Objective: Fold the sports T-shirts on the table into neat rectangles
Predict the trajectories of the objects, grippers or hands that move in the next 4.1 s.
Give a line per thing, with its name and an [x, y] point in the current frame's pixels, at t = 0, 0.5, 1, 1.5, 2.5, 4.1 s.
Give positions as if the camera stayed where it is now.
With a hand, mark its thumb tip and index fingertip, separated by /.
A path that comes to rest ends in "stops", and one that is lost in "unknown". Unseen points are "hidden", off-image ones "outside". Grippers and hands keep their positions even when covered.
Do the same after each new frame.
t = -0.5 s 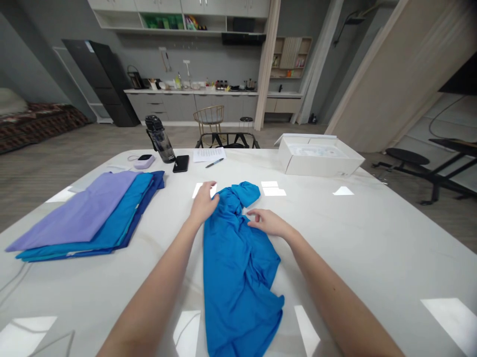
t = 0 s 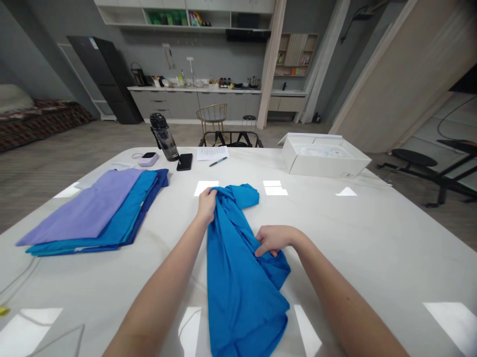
blue sports T-shirt: [238, 248] [232, 254] [235, 248] [236, 243] [238, 241] [242, 239]
left hand: [216, 190]/[219, 190] [216, 205]/[226, 195] [219, 191]/[224, 191] unknown
right hand: [258, 258]/[268, 251] [242, 228]/[244, 225] [236, 221]/[242, 220] [267, 213]/[270, 211] [316, 200]/[317, 198] unknown

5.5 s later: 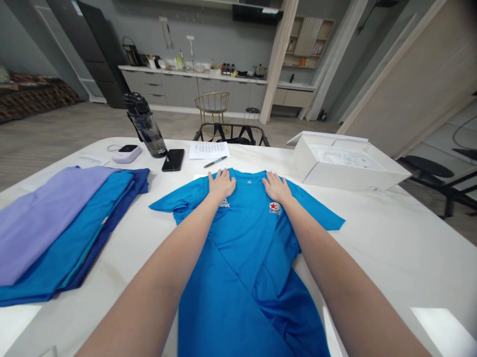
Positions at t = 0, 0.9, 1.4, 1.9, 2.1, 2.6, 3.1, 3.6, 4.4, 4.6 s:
blue sports T-shirt: [243, 248] [243, 252] [247, 264] [245, 270] [246, 285] [248, 318] [246, 316] [245, 324] [248, 284] [250, 281]
left hand: [233, 178]/[231, 172] [246, 199]/[239, 186] [250, 223]/[252, 217] [249, 336]/[264, 316] outside outside outside outside [212, 273]/[207, 245] [211, 275]/[202, 245]

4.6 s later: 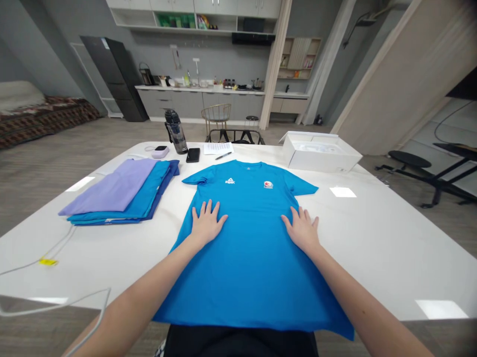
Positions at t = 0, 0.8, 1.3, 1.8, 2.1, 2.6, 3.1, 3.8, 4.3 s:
blue sports T-shirt: [249, 220] [245, 219] [247, 215] [246, 213] [246, 208] [247, 208] [248, 211] [244, 212] [243, 209]
left hand: [225, 214]/[218, 201] [202, 171]/[198, 174] [202, 163]/[196, 169] [221, 162]/[219, 164] [222, 155]/[221, 156] [209, 176]/[215, 171] [212, 184]/[217, 179] [201, 174]/[194, 173] [195, 171]/[198, 167]
right hand: [282, 215]/[289, 207] [304, 180]/[306, 184] [306, 172]/[308, 172] [267, 165]/[268, 165] [267, 160]/[266, 160] [280, 177]/[281, 176] [302, 190]/[297, 184] [263, 194]/[265, 190] [263, 191]/[266, 184]

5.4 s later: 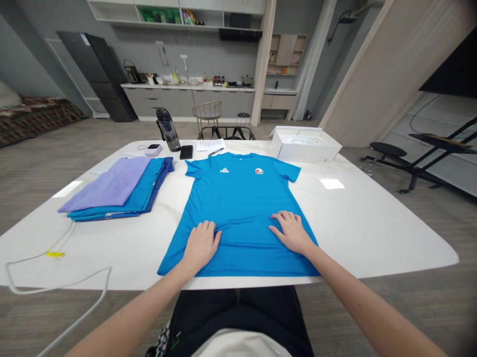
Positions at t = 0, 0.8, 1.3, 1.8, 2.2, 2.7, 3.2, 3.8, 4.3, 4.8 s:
blue sports T-shirt: [240, 200] [242, 202] [243, 208] [242, 210] [240, 213] [240, 209] [239, 204] stops
left hand: [220, 231]/[215, 232] [228, 256]/[223, 254] [235, 273]/[231, 271] [225, 194]/[223, 186] [219, 169]/[214, 164] [212, 160]/[208, 160] [217, 155]/[215, 156] [227, 166]/[224, 162] [234, 168]/[231, 162] [248, 171]/[245, 166]
right hand: [271, 225]/[272, 218] [277, 252]/[276, 252] [285, 264]/[285, 263] [267, 194]/[267, 191] [254, 169]/[257, 166] [259, 158]/[261, 158] [255, 154]/[256, 157] [260, 161]/[265, 158] [266, 165]/[272, 162] [265, 164]/[272, 160]

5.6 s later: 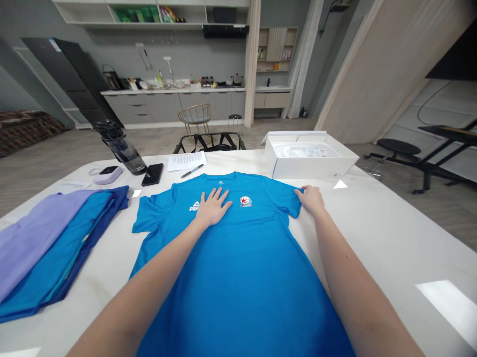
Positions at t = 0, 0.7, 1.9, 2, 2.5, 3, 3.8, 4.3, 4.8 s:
blue sports T-shirt: [227, 250] [232, 248] [206, 251] [207, 250] [202, 250] [202, 247] [201, 257] [206, 266] [203, 278]
left hand: [231, 203]/[229, 192] [250, 174]/[251, 172] [220, 176]/[220, 174] [214, 183]/[212, 183] [210, 198]/[209, 201] [196, 181]/[194, 182] [209, 204]/[210, 193] [208, 205]/[209, 194] [217, 264]/[225, 241]
right hand: [296, 190]/[302, 189] [298, 194]/[298, 191] [210, 199]/[211, 203] [224, 188]/[223, 189] [232, 176]/[232, 176] [233, 168]/[233, 170] [227, 211]/[228, 200] [234, 269]/[233, 245] [234, 271]/[233, 247]

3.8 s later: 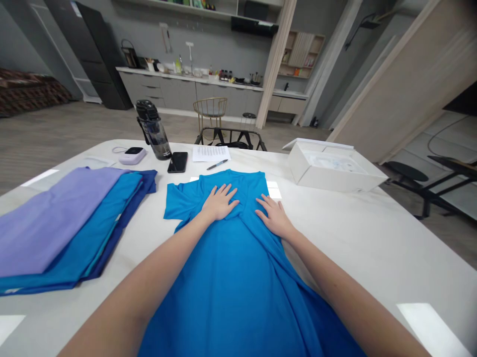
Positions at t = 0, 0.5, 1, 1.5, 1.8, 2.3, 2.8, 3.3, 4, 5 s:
blue sports T-shirt: [228, 252] [236, 261] [238, 274] [236, 281] [239, 292] [240, 336] [236, 329] [232, 311] [233, 283] [224, 254]
left hand: [239, 201]/[237, 189] [238, 202]/[238, 190] [255, 261]/[260, 240] [259, 273]/[263, 254] [294, 316]/[296, 298] outside outside outside [212, 257]/[217, 246] [173, 194]/[170, 191]
right hand: [257, 210]/[256, 200] [270, 269]/[266, 245] [270, 271]/[267, 247] [336, 326]/[340, 319] outside outside outside outside [252, 282]/[249, 282] [202, 180]/[200, 173]

